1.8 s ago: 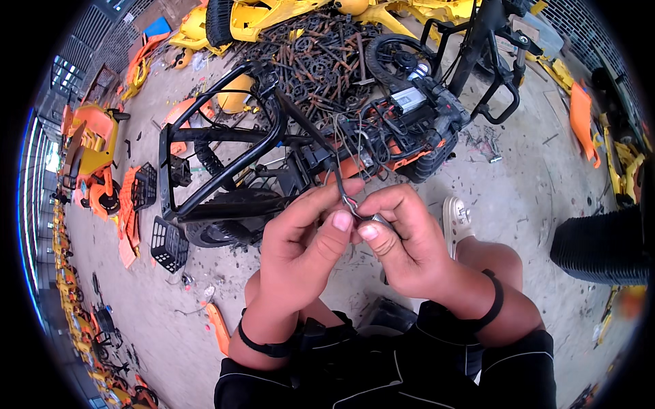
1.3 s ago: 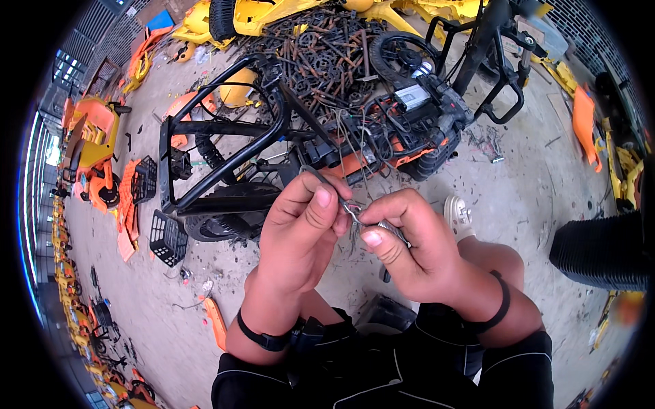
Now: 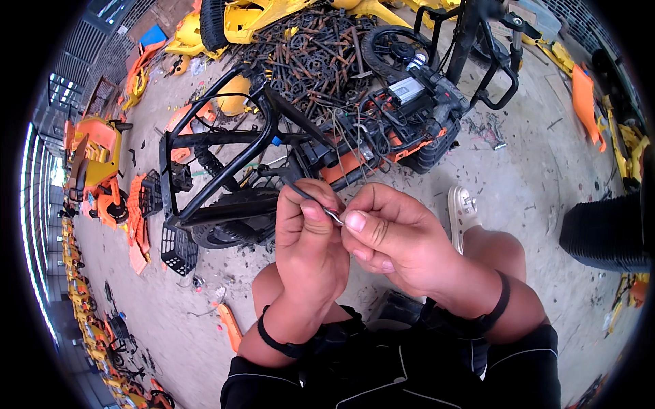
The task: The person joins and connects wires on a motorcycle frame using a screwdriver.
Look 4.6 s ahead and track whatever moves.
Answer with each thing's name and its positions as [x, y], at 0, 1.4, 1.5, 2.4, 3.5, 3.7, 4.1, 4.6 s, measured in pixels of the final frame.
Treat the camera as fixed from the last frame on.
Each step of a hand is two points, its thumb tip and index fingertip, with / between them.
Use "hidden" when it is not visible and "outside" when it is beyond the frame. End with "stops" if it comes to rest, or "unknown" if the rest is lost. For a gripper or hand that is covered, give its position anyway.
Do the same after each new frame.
black cable with exposed colored wires: [323, 209] [347, 210] [351, 218] [347, 232] [339, 254] [350, 258] [343, 247] [352, 259]
silver metal socket tool: hidden [398, 217] hidden hidden [371, 253] [382, 247] stops
left hand: [311, 203]/[321, 208] [350, 232]/[310, 175] [369, 242]/[356, 191] [346, 238]/[346, 225] [332, 262]/[340, 249] [337, 263]/[346, 249] [335, 253]/[342, 246] [339, 264]/[351, 252]
right hand: [357, 223]/[355, 225] [375, 232]/[380, 214] [378, 235]/[383, 217] [385, 239]/[384, 215] [371, 258]/[371, 243] [373, 263]/[375, 249] [381, 259]/[376, 236] [377, 261]/[379, 249]

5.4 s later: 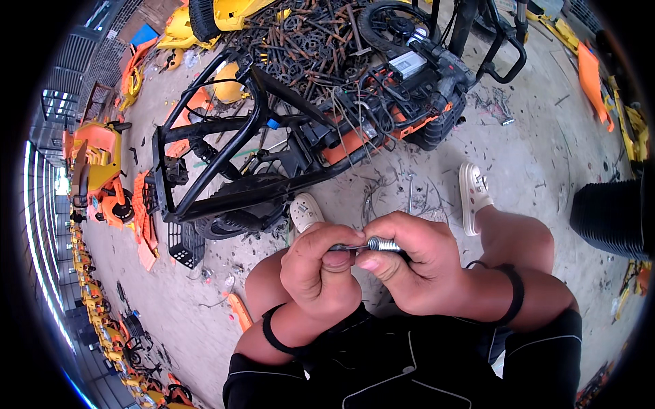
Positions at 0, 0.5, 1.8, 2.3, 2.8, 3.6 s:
black cable with exposed colored wires: [341, 247] [353, 234] [355, 213] [339, 206] [359, 212] [363, 195]
silver metal socket tool: [383, 244] [380, 235] [402, 223] [398, 248] [405, 199] [412, 193]
left hand: [345, 244]/[353, 234] [355, 237]/[357, 214] [359, 223]/[347, 208] [344, 212]/[332, 198] [360, 219]/[350, 202] [358, 211]/[353, 196]
right hand: [358, 262]/[364, 246] [358, 250]/[361, 236] [371, 230]/[363, 207] [366, 239]/[367, 222] [371, 219]/[364, 197] [370, 204]/[369, 196]

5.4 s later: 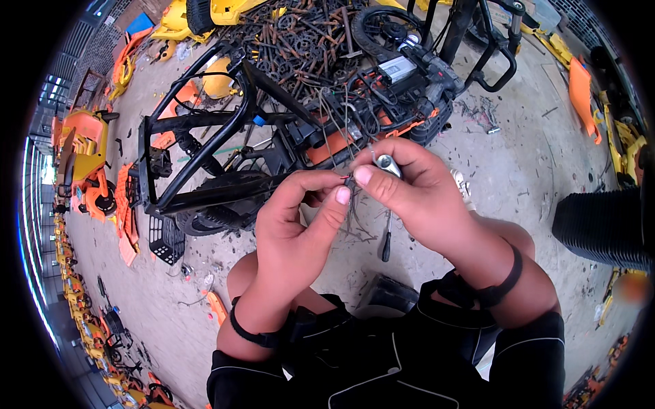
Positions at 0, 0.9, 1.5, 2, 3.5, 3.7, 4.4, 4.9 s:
black cable with exposed colored wires: [348, 183] [347, 188] [348, 190] [349, 186] [344, 186] [343, 186] [336, 188] [331, 187]
silver metal socket tool: [387, 165] [377, 166] [378, 165] [381, 162] [378, 193] [378, 194] [369, 200] [360, 207]
left hand: [347, 199]/[340, 182] [352, 208]/[347, 190] [346, 201]/[345, 190] [348, 199]/[345, 187] [334, 190]/[339, 168] [330, 193]/[339, 173] [332, 195]/[334, 179] [333, 197]/[330, 183]
right hand: [360, 176]/[359, 169] [355, 181]/[353, 175] [355, 176]/[356, 174] [359, 173]/[356, 174] [347, 202]/[351, 181] [347, 201]/[351, 183] [351, 202]/[351, 187] [355, 199]/[350, 185]

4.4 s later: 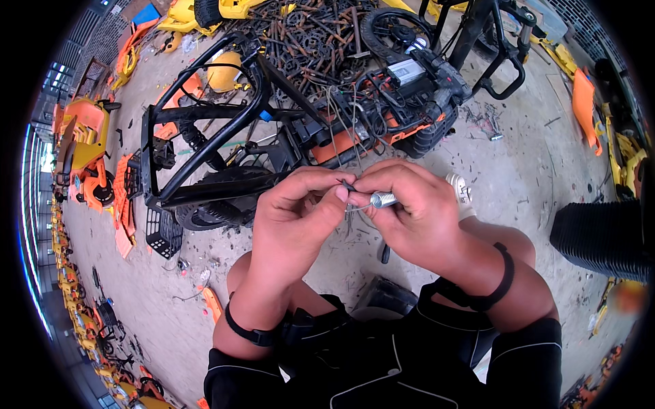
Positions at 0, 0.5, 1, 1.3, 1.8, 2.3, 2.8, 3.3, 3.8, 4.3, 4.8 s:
black cable with exposed colored wires: [349, 187] [344, 187] [354, 194] [364, 213] [362, 209] [360, 201] [354, 199] [339, 208] [344, 200] [344, 194] [342, 189]
silver metal socket tool: [382, 200] [372, 207] [394, 186] [405, 193] [399, 193] [398, 207] [389, 197] [377, 199] [379, 194] [381, 191] [374, 189]
left hand: [344, 194]/[347, 178] [345, 196]/[343, 182] [349, 197]/[348, 188] [353, 213]/[356, 202] [356, 211]/[359, 199] [354, 207]/[353, 193] [347, 204]/[349, 194] [329, 206]/[334, 198] [333, 200]/[338, 198] [326, 184]/[337, 182] [332, 187]/[333, 181]
right hand: [363, 202]/[365, 187] [367, 199]/[364, 185] [363, 198]/[366, 195] [369, 212]/[367, 215] [370, 209]/[364, 213] [366, 213]/[367, 203] [361, 208]/[364, 207] [349, 216]/[348, 216] [355, 210]/[356, 198] [355, 207]/[358, 196] [353, 201]/[357, 191]

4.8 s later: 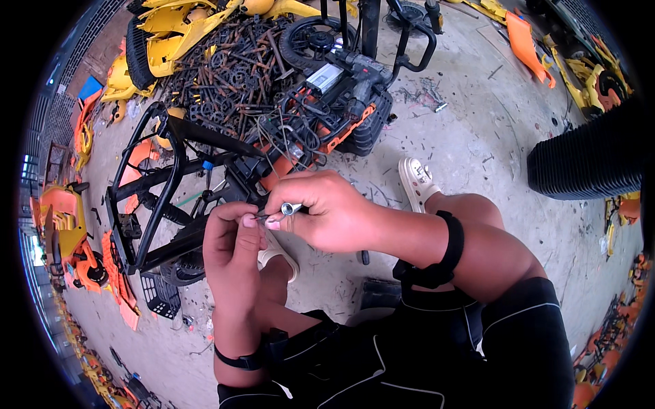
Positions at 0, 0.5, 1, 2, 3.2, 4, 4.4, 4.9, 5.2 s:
black cable with exposed colored wires: [262, 218] [262, 219] [264, 217] [262, 218] [274, 250] [271, 243] [270, 249] [268, 234] [268, 230]
silver metal socket tool: [291, 209] [286, 216] [288, 216] [285, 221] [310, 235] [307, 220] [310, 229] [310, 242] [308, 231]
left hand: [253, 219]/[254, 213] [256, 223]/[251, 216] [261, 223]/[256, 217] [261, 228]/[262, 215] [272, 258]/[277, 256] [273, 252]/[271, 252] [269, 253]/[276, 257] [272, 239]/[278, 230] [280, 237]/[276, 227]
right hand: [275, 225]/[275, 216] [279, 226]/[275, 215] [284, 224]/[279, 214] [293, 220]/[281, 214] [283, 252]/[288, 241] [282, 245]/[287, 236] [284, 242]/[277, 233] [279, 244]/[265, 228] [276, 238]/[267, 220]

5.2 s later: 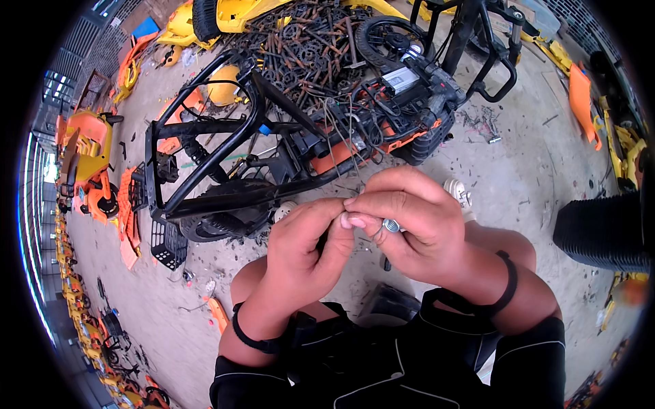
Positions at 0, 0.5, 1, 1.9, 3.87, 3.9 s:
black cable with exposed colored wires: [345, 214] [348, 211] [367, 222] hidden [359, 200] [357, 201]
silver metal socket tool: [392, 226] [392, 210] [437, 145] hidden [415, 187] [411, 192]
left hand: [351, 223]/[350, 212] [358, 216]/[349, 224] [333, 220]/[339, 222] [248, 164]/[282, 171] [357, 219]/[354, 205] [356, 220]/[352, 206]
right hand: [355, 224]/[354, 204] [355, 204]/[359, 201] [394, 140]/[392, 138] [365, 184]/[376, 199] [370, 194]/[365, 193] [367, 200]/[364, 197]

